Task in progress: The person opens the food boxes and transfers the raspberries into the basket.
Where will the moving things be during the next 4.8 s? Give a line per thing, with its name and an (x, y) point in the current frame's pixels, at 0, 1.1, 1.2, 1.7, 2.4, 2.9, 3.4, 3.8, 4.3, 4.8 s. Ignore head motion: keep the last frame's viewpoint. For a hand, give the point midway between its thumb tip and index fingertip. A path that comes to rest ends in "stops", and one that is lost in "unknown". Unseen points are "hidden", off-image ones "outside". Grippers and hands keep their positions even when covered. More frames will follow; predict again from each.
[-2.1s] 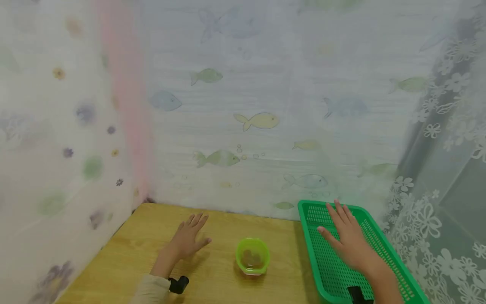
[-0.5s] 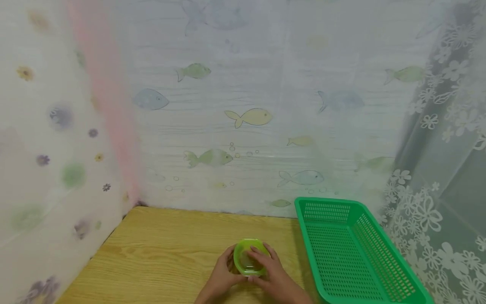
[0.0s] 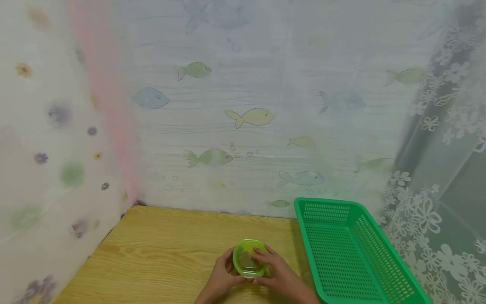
green plastic lid: (250, 255) (249, 256) (250, 256) (250, 256) (249, 255) (247, 249) (254, 235) (257, 229) (257, 225) (256, 229)
right hand: (249, 268) (250, 268) (251, 268) (251, 268) (250, 265) (250, 256) (256, 237) (259, 230) (258, 221) (259, 224)

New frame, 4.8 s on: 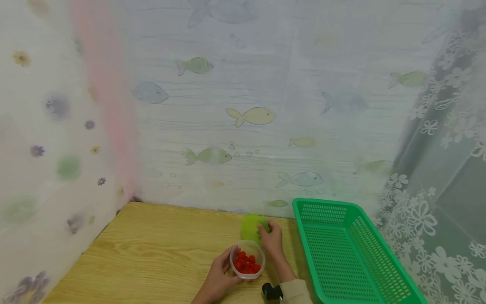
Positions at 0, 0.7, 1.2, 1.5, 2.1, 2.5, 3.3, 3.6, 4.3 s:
right hand: (257, 224) (257, 226) (254, 227) (253, 228) (255, 228) (251, 220) (242, 257) (241, 255) (245, 261)

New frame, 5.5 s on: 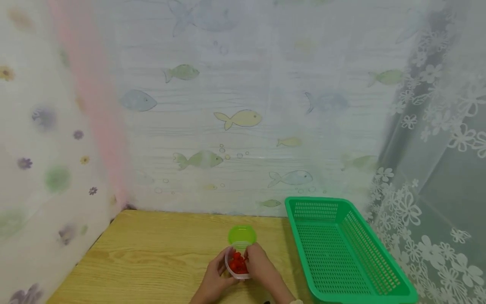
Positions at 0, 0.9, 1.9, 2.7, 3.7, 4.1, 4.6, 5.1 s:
red raspberry: hidden hidden hidden (241, 255) (238, 249) (257, 241) (279, 225) (300, 207)
right hand: (244, 260) (242, 264) (241, 262) (237, 256) (236, 246) (254, 240) (276, 224) (296, 208)

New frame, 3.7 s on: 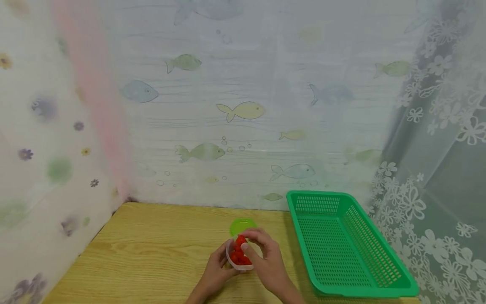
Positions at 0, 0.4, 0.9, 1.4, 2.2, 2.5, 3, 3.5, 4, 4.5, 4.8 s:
red raspberry: (241, 241) (259, 233) (282, 217) (302, 200) (315, 204) (318, 205) (353, 272) stops
right hand: (238, 238) (257, 231) (279, 216) (299, 201) (313, 204) (316, 204) (322, 201) (310, 202) (255, 232) (242, 247) (234, 248)

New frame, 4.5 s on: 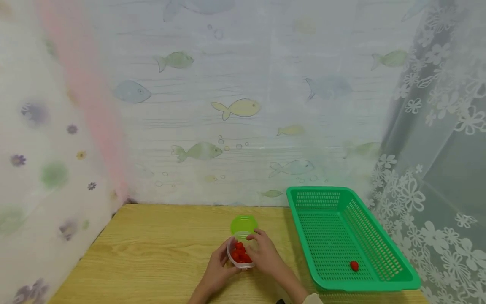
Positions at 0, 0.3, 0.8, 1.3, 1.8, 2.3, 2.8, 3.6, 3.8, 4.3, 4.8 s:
red raspberry: hidden hidden hidden hidden hidden hidden hidden (248, 240) (249, 235) (248, 237) (265, 242)
right hand: (243, 245) (235, 246) (235, 249) (237, 253) (237, 252) (249, 251) (242, 255) (243, 242) (245, 237) (243, 235) (259, 241)

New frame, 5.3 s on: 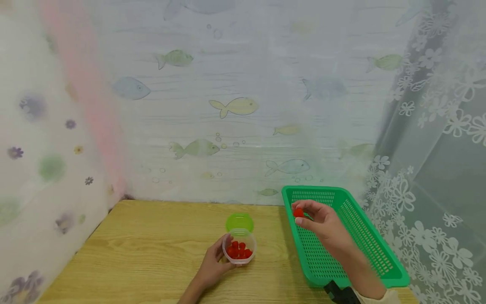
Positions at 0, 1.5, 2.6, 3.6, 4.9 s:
red raspberry: (298, 213) (314, 207) (327, 252) stops
right hand: (292, 215) (309, 208) (281, 209) (234, 240) (234, 245)

